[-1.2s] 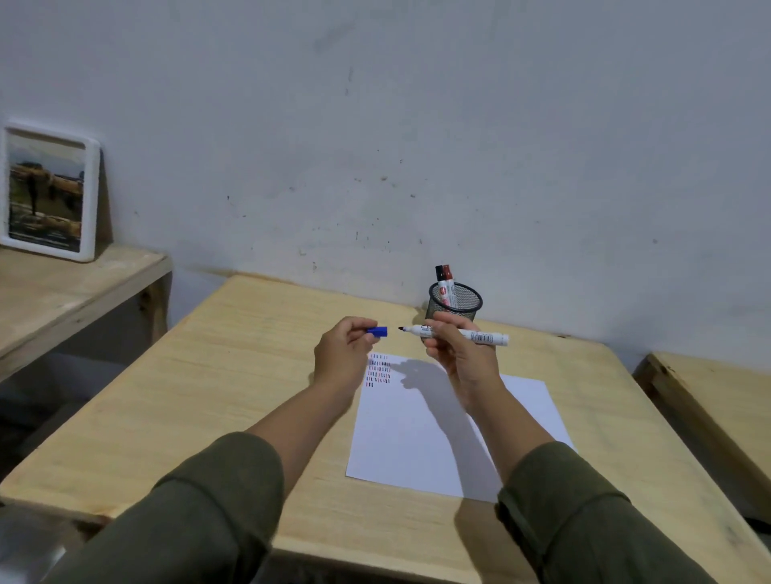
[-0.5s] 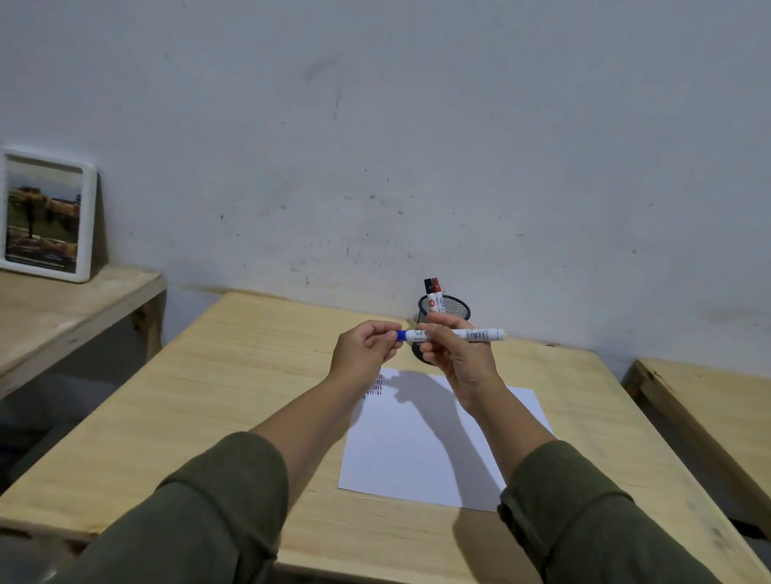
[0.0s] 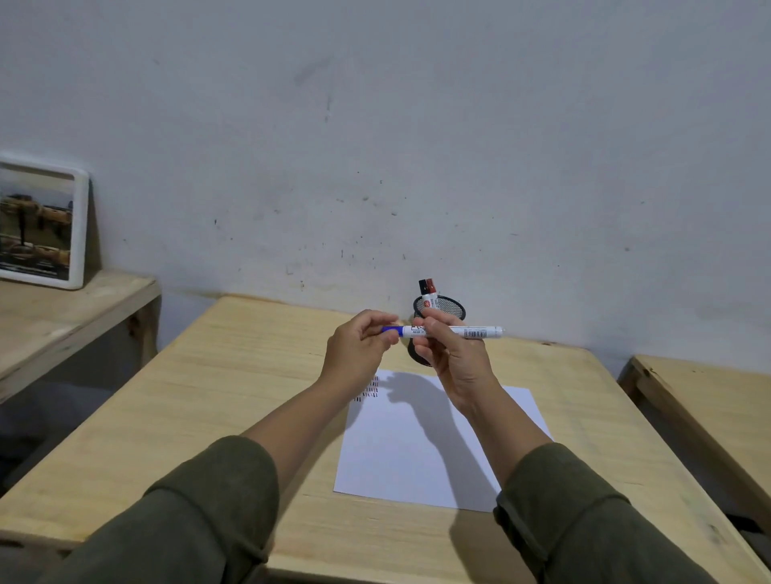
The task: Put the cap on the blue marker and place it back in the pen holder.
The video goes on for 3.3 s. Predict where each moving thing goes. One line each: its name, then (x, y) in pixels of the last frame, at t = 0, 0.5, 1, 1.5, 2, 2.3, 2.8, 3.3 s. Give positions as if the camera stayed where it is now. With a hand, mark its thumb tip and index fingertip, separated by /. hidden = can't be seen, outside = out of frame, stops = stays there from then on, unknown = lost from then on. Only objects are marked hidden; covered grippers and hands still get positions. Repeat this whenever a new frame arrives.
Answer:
white-barreled blue marker: (449, 332) (448, 331) (422, 310) (465, 284) (445, 269) (443, 265) (429, 298) (428, 300)
blue marker cap: (392, 331) (396, 332) (382, 287) (457, 255) (442, 241) (439, 236) (423, 274) (421, 274)
left hand: (392, 327)/(396, 320) (387, 324)/(398, 330) (381, 287)/(391, 276) (429, 286)/(420, 268) (431, 308)/(413, 286) (429, 310)/(416, 291) stops
right hand: (421, 322)/(420, 312) (420, 320)/(417, 313) (439, 308)/(423, 304) (460, 287)/(451, 290) (439, 267)/(452, 242) (436, 263)/(441, 245) (422, 301)/(425, 289) (426, 300)/(428, 282)

